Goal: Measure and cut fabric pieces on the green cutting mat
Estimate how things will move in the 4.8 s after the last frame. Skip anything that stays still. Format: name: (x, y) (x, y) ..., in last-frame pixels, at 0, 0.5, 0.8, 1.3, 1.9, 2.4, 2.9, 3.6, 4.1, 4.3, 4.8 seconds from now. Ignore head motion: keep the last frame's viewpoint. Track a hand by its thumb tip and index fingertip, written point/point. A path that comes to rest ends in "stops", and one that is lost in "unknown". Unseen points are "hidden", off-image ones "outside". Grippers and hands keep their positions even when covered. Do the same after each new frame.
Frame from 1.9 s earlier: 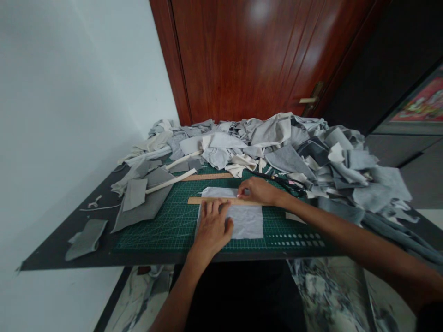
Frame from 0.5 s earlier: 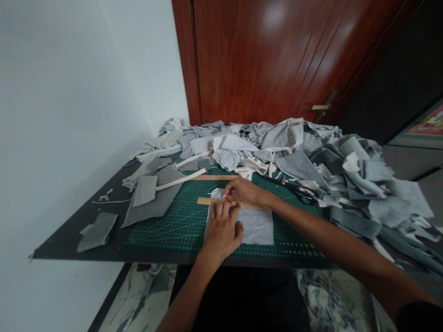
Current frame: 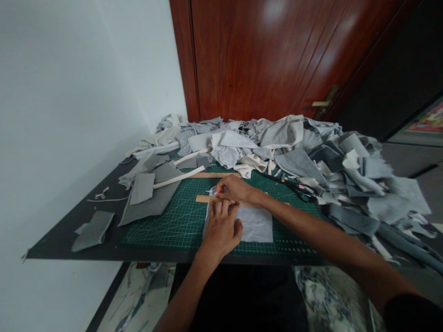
light gray fabric piece: (246, 218) (246, 218) (246, 218) (246, 218) (246, 218) (240, 209) (207, 208) (205, 212) stops
wooden ruler: (240, 202) (239, 203) (243, 203) (245, 201) (254, 190) (287, 167) (284, 172) stops
pink tailor's chalk: (215, 193) (209, 193) (233, 184) (261, 181) stops
black tailor's scissors: (289, 184) (289, 184) (289, 184) (289, 184) (289, 184) (289, 184) (299, 181) (362, 216) (302, 220) (299, 220) (290, 218)
left hand: (238, 221)/(241, 204) (238, 221)/(241, 204) (238, 221)/(241, 204) (239, 218)/(239, 203) (236, 218)/(240, 199) (237, 228)/(251, 221) (219, 227)/(229, 224) (241, 223)/(243, 224) (242, 220)/(243, 227) stops
right hand: (218, 194)/(218, 197) (209, 193)/(211, 196) (232, 183)/(233, 186) (266, 208)/(262, 200) (284, 189)/(281, 190) (305, 191)/(298, 187) (305, 199)/(296, 192) (333, 239)/(328, 250) (304, 237)/(305, 251) (297, 234)/(298, 247) (292, 236)/(296, 243)

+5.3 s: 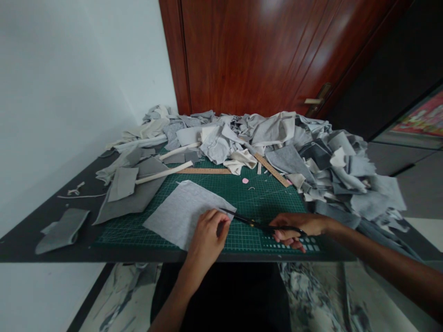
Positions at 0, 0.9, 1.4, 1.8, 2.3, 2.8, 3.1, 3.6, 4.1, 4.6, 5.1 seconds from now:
black tailor's scissors: (262, 226) (275, 218) (276, 219) (273, 217) (270, 218) (252, 214) (249, 213) stops
right hand: (276, 238)/(283, 240) (279, 240)/(288, 240) (277, 243)/(287, 242) (279, 239)/(287, 241) (279, 232)/(280, 241) (263, 225)/(267, 236) (259, 224)/(264, 235) (256, 226)/(266, 235) (257, 231)/(271, 230) (256, 234)/(270, 235) (255, 236)/(270, 233)

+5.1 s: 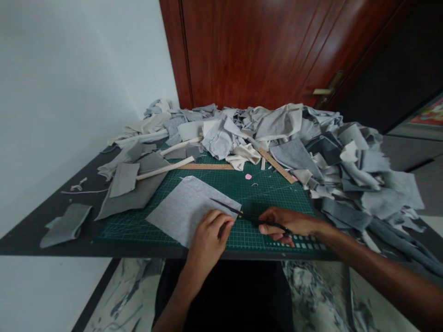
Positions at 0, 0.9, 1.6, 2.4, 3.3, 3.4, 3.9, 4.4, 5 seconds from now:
black tailor's scissors: (249, 217) (250, 216) (234, 211) (235, 211) (238, 211) (238, 211) (226, 205) stops
right hand: (258, 235)/(273, 232) (261, 224)/(272, 231) (238, 221)/(252, 225) (239, 224)/(254, 224) (243, 224)/(258, 222) (243, 221)/(258, 223) (229, 208)/(240, 219) (225, 209)/(238, 218) (225, 216)/(240, 219)

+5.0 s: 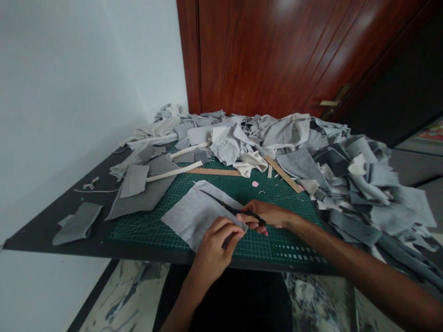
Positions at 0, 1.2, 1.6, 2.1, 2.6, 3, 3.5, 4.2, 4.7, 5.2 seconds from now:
light gray fabric piece: (200, 214) (199, 219) (198, 219) (199, 216) (203, 211) (208, 211) (209, 210) (212, 216) (216, 198) (211, 199)
black tailor's scissors: (234, 210) (225, 200) (225, 200) (226, 199) (232, 196) (233, 194) (234, 195) (234, 193) (236, 188) (236, 192)
left hand: (241, 232)/(244, 236) (241, 233)/(244, 239) (241, 233)/(244, 238) (241, 232)/(243, 238) (241, 231)/(244, 236) (241, 229)/(243, 235) (240, 229)/(243, 234) (196, 178)/(192, 171) (211, 158)/(205, 169) (204, 159)/(197, 173)
right hand: (234, 222)/(247, 226) (225, 205)/(238, 211) (226, 208)/(240, 209) (228, 208)/(240, 209) (238, 209)/(244, 210) (239, 210)/(247, 209) (239, 211)/(247, 209) (240, 206)/(248, 208) (242, 199)/(244, 205) (243, 204)/(243, 209)

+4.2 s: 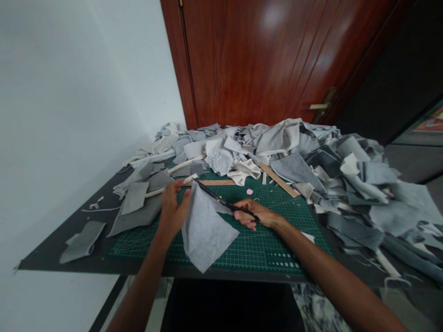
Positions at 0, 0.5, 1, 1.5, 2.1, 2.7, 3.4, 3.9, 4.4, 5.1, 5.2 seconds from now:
light gray fabric piece: (206, 228) (209, 210) (204, 211) (204, 213) stops
black tailor's scissors: (226, 204) (228, 198) (227, 202) (225, 202) (225, 202) (225, 203) (240, 188) (232, 197) (230, 202) stops
left hand: (189, 192)/(186, 186) (201, 172)/(197, 183) (195, 173)/(190, 187) (198, 175)/(192, 188) (200, 177)/(195, 190) (199, 177)/(194, 190) (200, 175)/(199, 187) (201, 177)/(202, 182) (204, 180)/(204, 185) (205, 181)/(200, 185) (206, 181)/(200, 185)
right hand: (231, 216)/(241, 218) (232, 210)/(237, 215) (233, 214)/(236, 219) (233, 216)/(235, 220) (233, 215)/(234, 219) (227, 219)/(234, 220) (237, 207)/(244, 204) (240, 214)/(236, 214) (240, 216)/(238, 221) (237, 220)/(236, 221) (236, 219)/(236, 221)

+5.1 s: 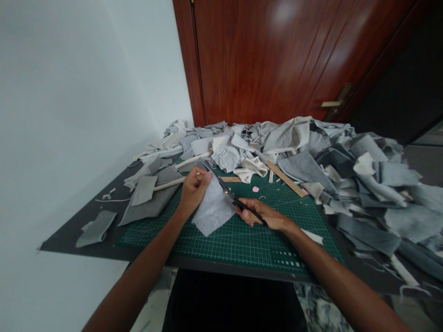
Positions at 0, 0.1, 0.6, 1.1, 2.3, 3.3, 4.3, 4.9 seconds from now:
light gray fabric piece: (212, 208) (212, 208) (212, 208) (211, 207) (211, 208) (210, 192) (241, 214) (239, 209)
black tailor's scissors: (234, 197) (234, 197) (232, 198) (230, 196) (258, 179) (266, 184) (275, 183) (275, 183)
left hand: (212, 175)/(206, 179) (212, 175)/(206, 179) (213, 175)/(206, 180) (211, 173)/(205, 179) (207, 186)/(213, 185) (208, 177)/(207, 177) (232, 203)/(230, 203) (225, 195)/(224, 196)
right hand: (242, 214)/(241, 216) (241, 213)/(241, 216) (240, 215)/(242, 216) (232, 221)/(240, 218) (268, 195)/(265, 180) (273, 183)/(271, 183) (254, 191)/(256, 200) (255, 196)/(262, 204)

